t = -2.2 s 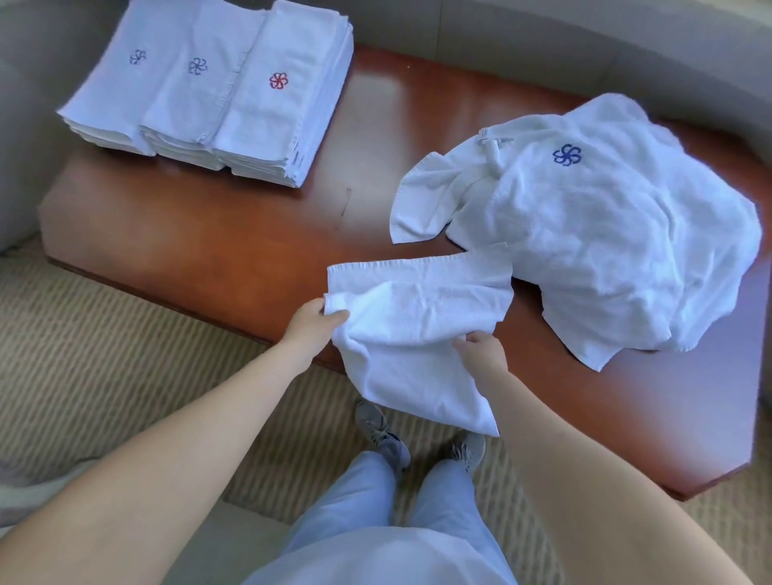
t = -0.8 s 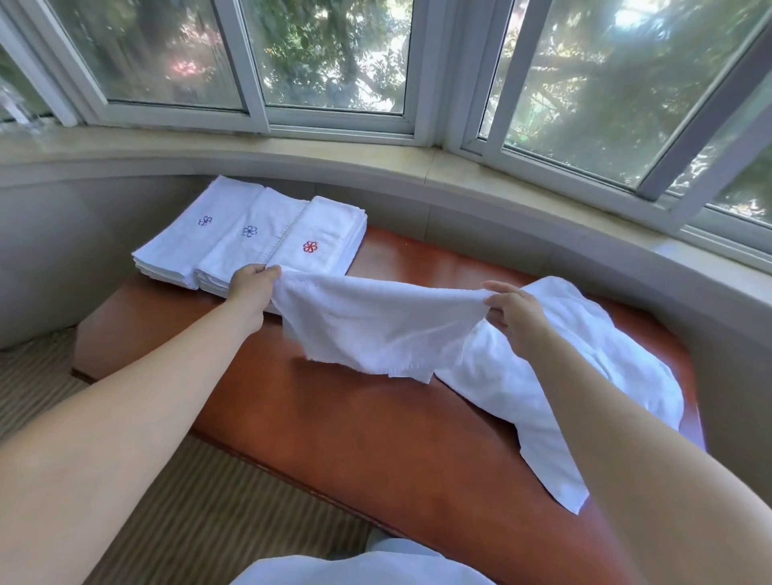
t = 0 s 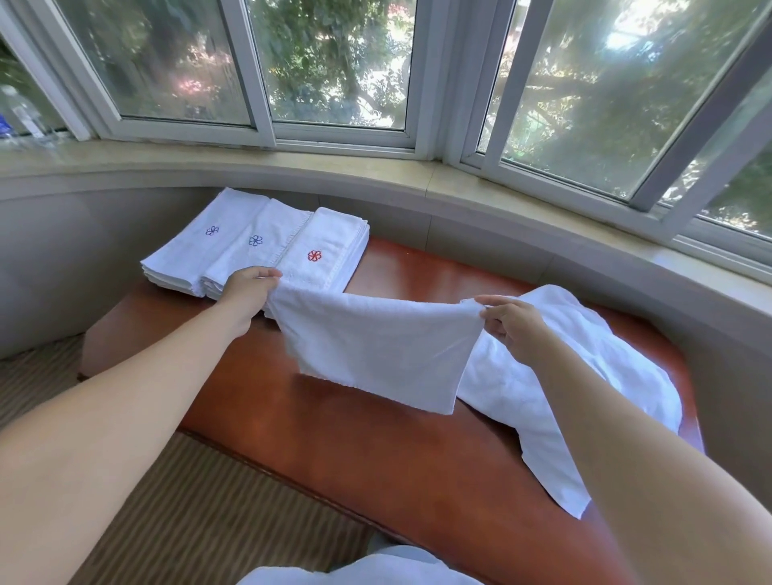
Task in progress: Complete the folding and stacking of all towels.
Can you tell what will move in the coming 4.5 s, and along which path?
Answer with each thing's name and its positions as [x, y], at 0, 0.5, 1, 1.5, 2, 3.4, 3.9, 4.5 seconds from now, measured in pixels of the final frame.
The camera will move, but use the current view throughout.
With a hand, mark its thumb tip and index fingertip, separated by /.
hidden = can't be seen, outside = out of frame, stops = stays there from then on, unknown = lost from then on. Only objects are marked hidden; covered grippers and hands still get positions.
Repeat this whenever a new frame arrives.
white towel with red flower: [380, 346] [381, 326] [384, 404] [380, 395] [379, 397] stops
left hand: [275, 282]/[282, 276] [280, 281]/[284, 279] [282, 327]/[276, 313] [320, 390]/[314, 375] [299, 453]/[295, 456] [289, 438]/[290, 440] [291, 449]/[285, 445] [294, 456]/[289, 457]
right hand: [484, 322]/[477, 306] [491, 293]/[489, 292] [494, 337]/[502, 337] [455, 400]/[461, 388] [455, 455]/[457, 455] [447, 457]/[452, 464] [452, 468]/[451, 472] [446, 472]/[449, 475]

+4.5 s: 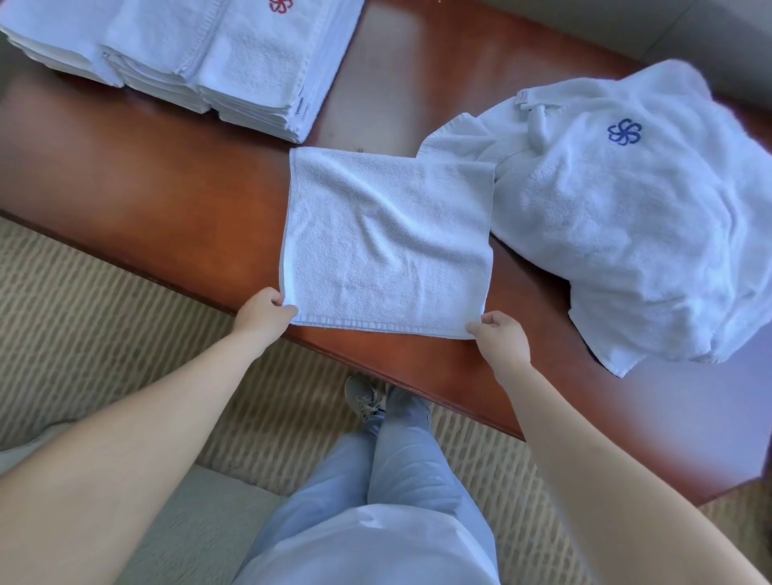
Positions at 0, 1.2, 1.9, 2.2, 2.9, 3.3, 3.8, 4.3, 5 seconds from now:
white towel with red flower: [387, 244] [387, 246] [399, 165] [386, 147] [386, 327] [388, 293] [392, 279] stops
left hand: [288, 309]/[282, 310] [265, 299]/[265, 282] [159, 30]/[172, 7] [143, 26]/outside [262, 395]/[278, 384] [278, 267]/[283, 265] [297, 233]/[302, 233] [380, 275]/[383, 247] [356, 300]/[348, 254]
right hand: [473, 330]/[477, 333] [497, 317]/[507, 301] [663, 58]/[659, 60] [648, 55]/[643, 28] [514, 407]/[506, 401] [507, 275]/[504, 288] [499, 255]/[488, 263] [404, 279]/[411, 250] [436, 290]/[443, 256]

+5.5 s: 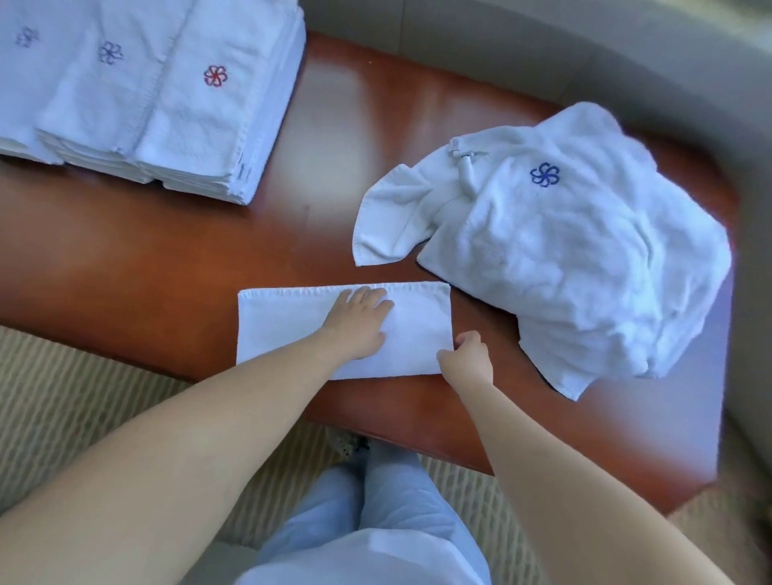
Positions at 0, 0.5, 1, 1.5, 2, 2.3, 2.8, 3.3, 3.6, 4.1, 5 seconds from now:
white towel with red flower: [346, 329] [388, 337] [320, 306] [122, 297] outside outside outside outside outside outside outside
left hand: [383, 329]/[389, 299] [428, 289]/[429, 290] [338, 226]/[338, 220] [55, 220]/[61, 206] outside outside outside outside outside outside outside
right hand: [447, 357]/[457, 341] [439, 361]/[444, 359] [409, 273]/[409, 266] [158, 223]/[157, 214] outside outside outside outside outside outside [11, 103]/[18, 109]

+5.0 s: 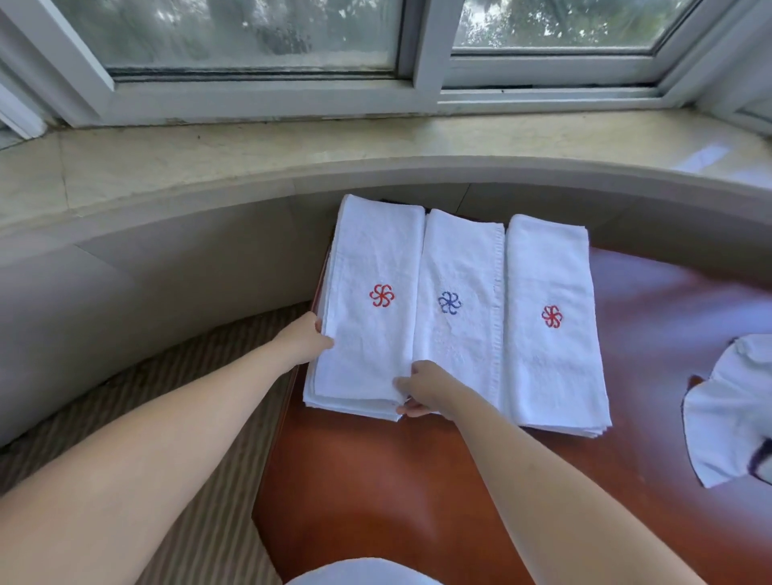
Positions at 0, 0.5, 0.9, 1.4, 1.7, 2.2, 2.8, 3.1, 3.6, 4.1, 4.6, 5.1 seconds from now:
left hand: [331, 340]/[321, 337] [346, 288]/[339, 247] [357, 307]/[368, 273] [335, 409]/[351, 374] [432, 469]/[434, 423] outside outside outside outside outside outside outside
right hand: [400, 382]/[404, 386] [410, 301]/[420, 287] [398, 317]/[394, 288] [391, 433]/[389, 390] [473, 495]/[476, 446] outside outside outside outside outside outside outside

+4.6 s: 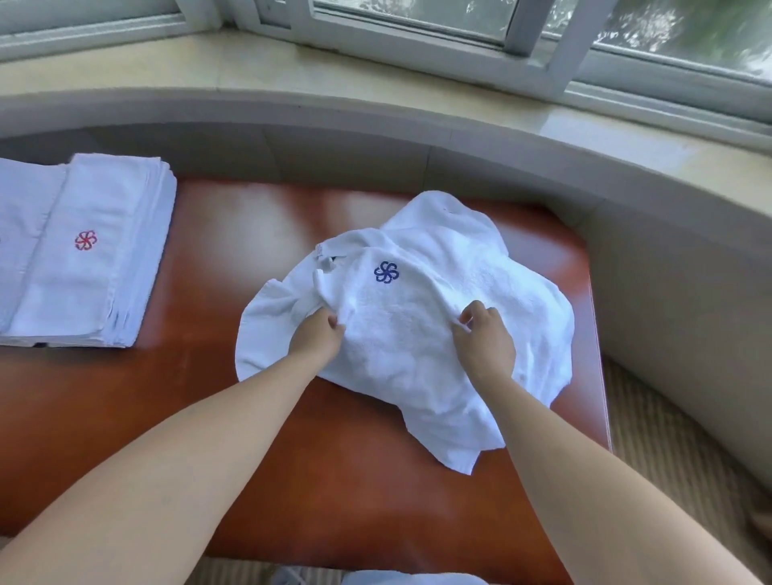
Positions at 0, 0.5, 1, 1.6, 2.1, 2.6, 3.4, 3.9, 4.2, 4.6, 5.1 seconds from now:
white towel with blue flower: [405, 332] [343, 396] [280, 454] [292, 417] [291, 419] [255, 431] [209, 432] [237, 440] [247, 448] [241, 448] [205, 421]
left hand: [342, 322]/[334, 331] [228, 418]/[223, 429] [88, 492]/[93, 490] [184, 486]/[169, 479] [190, 481]/[192, 484] [30, 480]/[36, 484] outside [7, 487]/[0, 486] [41, 517]/[49, 502] [19, 486]/[15, 481] outside
right hand: [468, 330]/[464, 327] [358, 435]/[358, 428] [295, 424]/[293, 415] [356, 454]/[370, 426] [352, 434]/[363, 430] [312, 383]/[318, 386] [310, 372]/[318, 370] [335, 382]/[344, 377] [337, 389]/[355, 364] [323, 386]/[336, 369] [337, 383]/[320, 349]

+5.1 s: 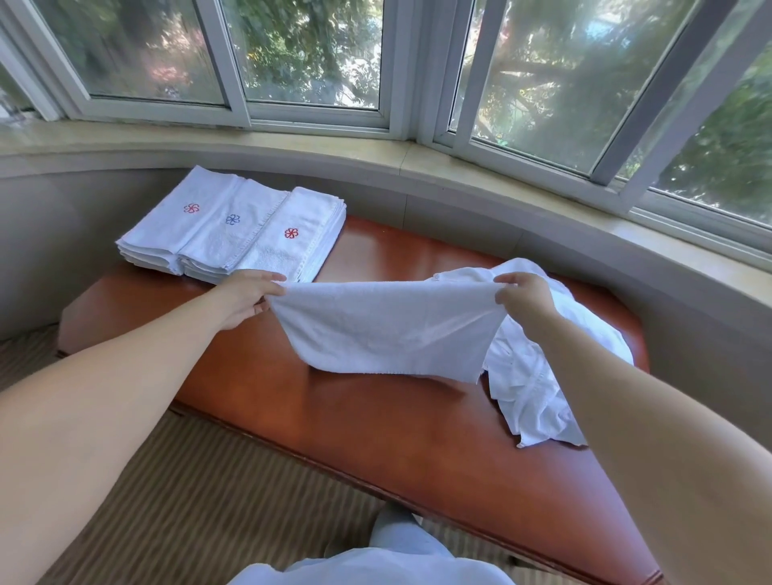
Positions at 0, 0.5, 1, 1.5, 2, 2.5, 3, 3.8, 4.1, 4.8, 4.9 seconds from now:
white towel with blue flower: [388, 327] [392, 337] [392, 393] [369, 371] [371, 371] [370, 371] [369, 372] [370, 372] [368, 373] [365, 317] [365, 311]
left hand: [285, 294]/[287, 282] [280, 326]/[285, 320] [286, 296]/[288, 288] [301, 407]/[297, 393] [283, 441]/[281, 439] [282, 438]/[278, 438] [275, 435]/[276, 432] [278, 437]/[275, 433] [277, 433]/[274, 433] [244, 274]/[249, 268] [242, 255]/[247, 249]
right hand: [501, 299]/[493, 281] [495, 329]/[493, 329] [504, 311]/[496, 306] [447, 414]/[445, 408] [454, 428]/[463, 425] [454, 420]/[461, 423] [456, 439]/[463, 439] [457, 438]/[460, 435] [458, 436]/[462, 431] [494, 286]/[491, 284] [493, 265]/[489, 263]

